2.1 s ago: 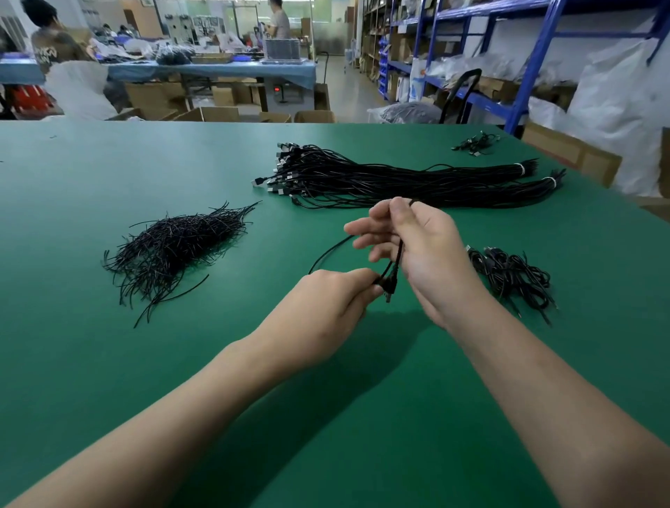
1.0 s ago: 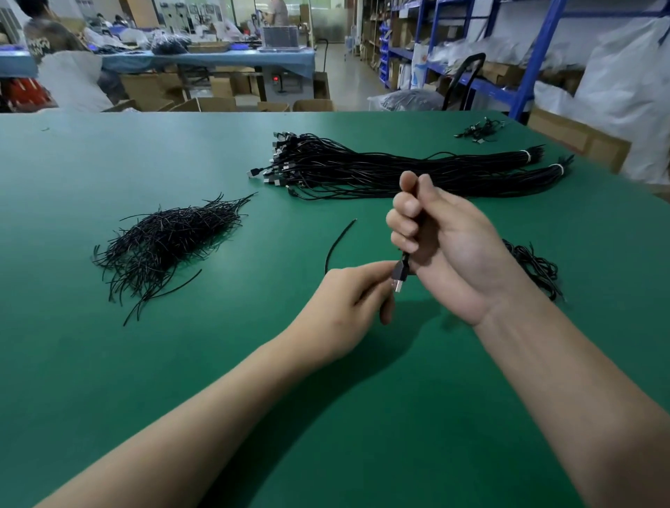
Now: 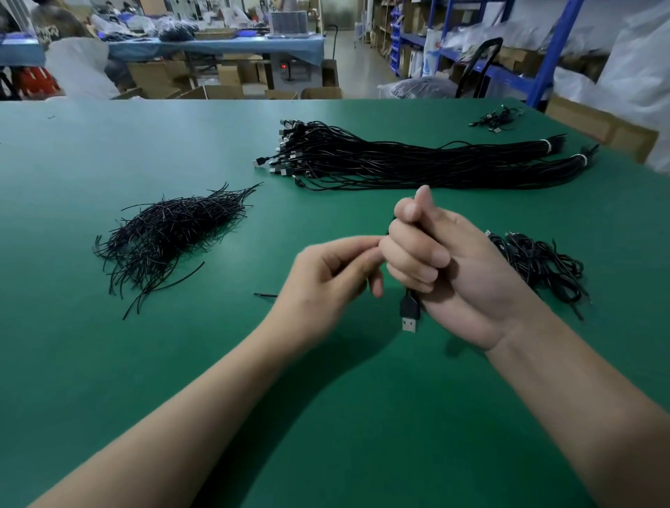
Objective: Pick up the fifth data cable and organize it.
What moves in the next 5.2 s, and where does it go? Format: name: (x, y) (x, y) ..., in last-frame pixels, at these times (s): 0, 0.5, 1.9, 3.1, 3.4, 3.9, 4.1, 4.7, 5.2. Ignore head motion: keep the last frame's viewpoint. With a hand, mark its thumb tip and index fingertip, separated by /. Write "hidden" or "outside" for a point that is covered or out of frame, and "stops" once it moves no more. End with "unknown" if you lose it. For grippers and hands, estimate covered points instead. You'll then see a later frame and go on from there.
black USB data cable: (406, 285) (415, 261) (380, 286) (401, 290) (396, 290) (379, 290) (381, 288) (379, 291) (370, 273)
left hand: (379, 249)/(400, 258) (400, 309)/(391, 330) (374, 277)/(380, 272) (371, 270)/(371, 271) (369, 270)/(364, 278) (356, 257)/(350, 263) (359, 249)/(357, 249) (353, 249)/(352, 251) (352, 249)/(350, 248)
right hand: (416, 190)/(403, 221) (398, 217)/(381, 237) (358, 297)/(379, 332) (381, 272)/(379, 303) (377, 272)/(371, 299) (380, 267)/(383, 275) (388, 256)/(344, 288) (376, 271)/(379, 309) (375, 275)/(379, 303)

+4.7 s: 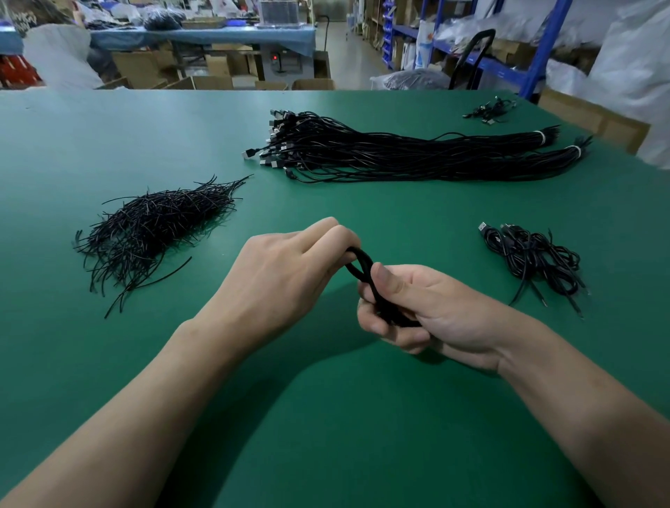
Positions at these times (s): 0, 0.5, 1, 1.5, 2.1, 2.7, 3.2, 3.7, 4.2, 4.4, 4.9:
black USB data cable: (375, 285) (365, 267) (370, 284) (364, 252) (385, 247) (357, 272) (359, 275) (354, 266) (358, 264) (360, 276) (364, 276)
left hand: (347, 241)/(346, 244) (346, 242)/(344, 241) (378, 291)/(361, 284) (351, 254)/(331, 275) (372, 249)/(374, 291) (361, 235)/(374, 238) (362, 242)/(382, 254) (351, 236)/(366, 236) (359, 243)/(366, 246) stops
right hand: (371, 264)/(374, 303) (370, 268)/(374, 298) (359, 286)/(384, 284) (385, 273)/(387, 241) (377, 249)/(358, 258) (345, 278)/(346, 294) (347, 279)/(341, 296) (351, 273)/(352, 295) (356, 260)/(360, 291) (358, 259)/(352, 291) (363, 268)/(355, 291)

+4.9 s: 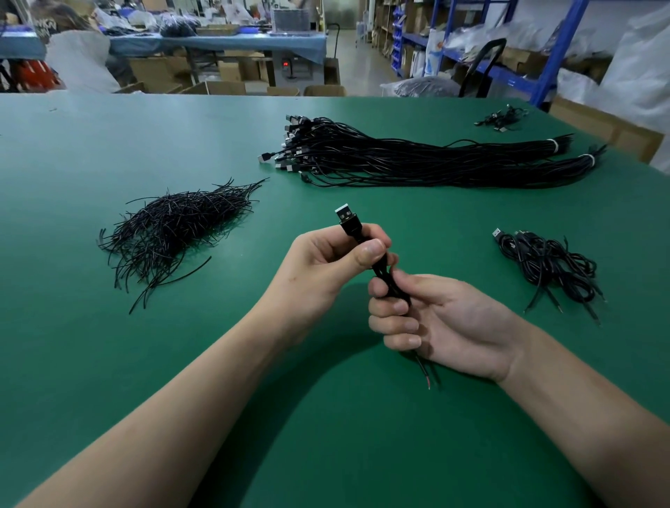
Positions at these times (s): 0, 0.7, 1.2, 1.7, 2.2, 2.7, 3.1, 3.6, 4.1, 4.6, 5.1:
black USB data cable: (385, 278) (376, 259) (404, 266) (393, 259) (383, 255) (389, 258) (397, 252) (390, 260) (374, 265) (382, 274) (382, 262)
black twist tie: (192, 272) (192, 272) (199, 265) (306, 246) (385, 261) (386, 265) (390, 260) (391, 270) (395, 272) (391, 258) (396, 261)
left hand: (378, 246)/(384, 247) (370, 242)/(379, 239) (192, 267)/(192, 265) (306, 240)/(310, 251) (375, 263)/(392, 262) (373, 265)/(378, 245) (379, 271)/(384, 236) (379, 272)/(379, 248) (384, 279)/(388, 270) (376, 267)/(378, 261) (384, 273)/(383, 259)
right hand: (384, 270)/(376, 292) (374, 268)/(386, 292) (394, 252)/(396, 280) (388, 255)/(391, 286) (383, 263)/(377, 290) (386, 262)/(378, 287) (391, 258)/(387, 287) (385, 266)/(386, 293) (379, 279)/(379, 290) (384, 272)/(363, 294) (378, 272)/(373, 299)

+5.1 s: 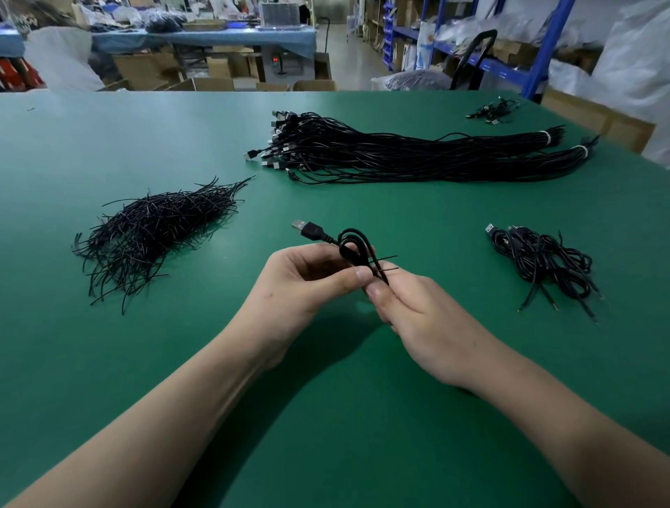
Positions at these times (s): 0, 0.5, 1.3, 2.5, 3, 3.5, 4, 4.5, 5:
black USB data cable: (368, 264) (361, 269) (351, 262) (358, 278) (361, 276) (363, 281) (365, 291) (371, 283) (373, 265)
black twist tie: (381, 263) (382, 270) (375, 265) (372, 272) (375, 269) (376, 271) (380, 277) (380, 276) (386, 260)
left hand: (371, 276)/(370, 260) (370, 277)/(375, 273) (365, 274)/(365, 248) (364, 272)/(375, 268) (370, 272)/(373, 277) (365, 278)/(371, 285) (372, 289)/(378, 273) (375, 286)/(374, 282) (380, 277)/(378, 256)
right hand: (364, 275)/(359, 303) (357, 292)/(369, 318) (365, 273)/(361, 302) (375, 270)/(376, 279) (380, 262)/(378, 270) (377, 273)/(375, 272) (374, 281)/(373, 296) (381, 279)/(389, 293) (384, 264)/(392, 288)

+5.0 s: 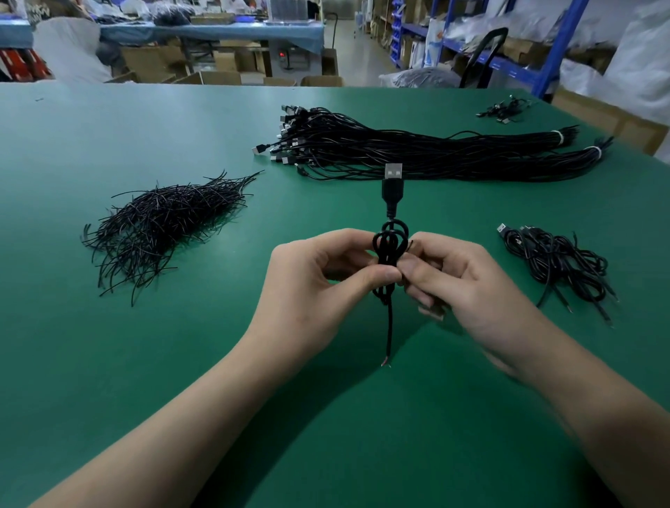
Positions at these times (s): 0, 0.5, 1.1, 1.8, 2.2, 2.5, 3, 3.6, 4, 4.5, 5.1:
black USB data cable: (388, 262) (405, 278) (394, 270) (414, 257) (391, 265) (417, 279) (386, 271) (410, 257) (391, 267) (407, 266) (406, 225)
black twist tie: (402, 257) (400, 263) (405, 252) (406, 252) (406, 251) (403, 254) (399, 257) (402, 255) (403, 254) (407, 233) (410, 209)
left hand: (396, 274)/(393, 252) (395, 263)/(386, 262) (378, 248)/(386, 269) (393, 249)/(399, 240) (404, 262)/(395, 272) (399, 254)/(398, 251) (397, 264)/(393, 270) (389, 258)/(390, 254) (395, 258)/(386, 284) (402, 257)/(389, 256) (359, 240)/(378, 239)
right hand: (399, 261)/(407, 285) (402, 271)/(392, 287) (404, 247)/(428, 282) (408, 251)/(419, 273) (403, 240)/(420, 278) (401, 260)/(423, 278) (397, 251)/(417, 284) (415, 245)/(426, 275) (400, 243)/(421, 280) (407, 261)/(427, 276) (422, 225)/(414, 264)

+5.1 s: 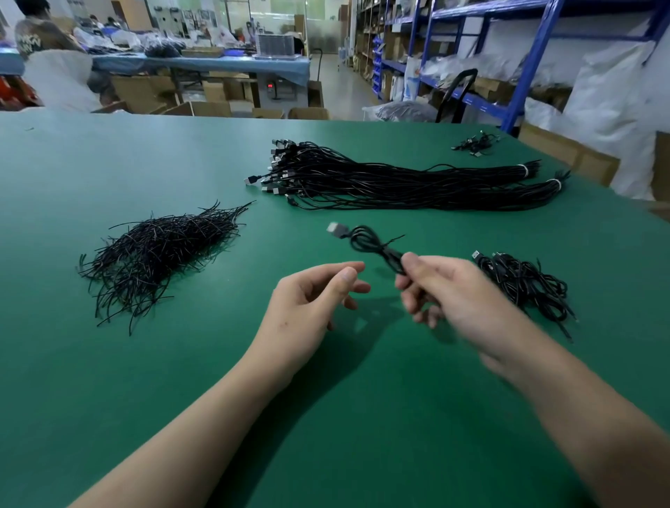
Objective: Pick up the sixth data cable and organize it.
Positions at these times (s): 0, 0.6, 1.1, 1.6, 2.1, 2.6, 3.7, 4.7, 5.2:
black USB data cable: (389, 255) (514, 277) (527, 275) stops
black USB data cable: hidden hidden hidden (347, 197) (394, 203) (295, 182) (363, 190) (412, 261) (403, 221)
left hand: (348, 271)/(365, 269) (365, 282)/(367, 279) (321, 215)/(316, 195) (329, 178)/(328, 181) (332, 211)/(342, 229) (219, 185)/(239, 192) (272, 250)/(293, 252) (332, 290)/(320, 285) (321, 266)/(337, 250)
right hand: (403, 257)/(397, 291) (511, 258)/(536, 247) (391, 250)/(394, 253) (357, 221)/(370, 201) (363, 202)/(381, 181) (366, 205)/(382, 185) (419, 170)/(406, 180) (389, 227)/(365, 235) (365, 224)/(356, 236)

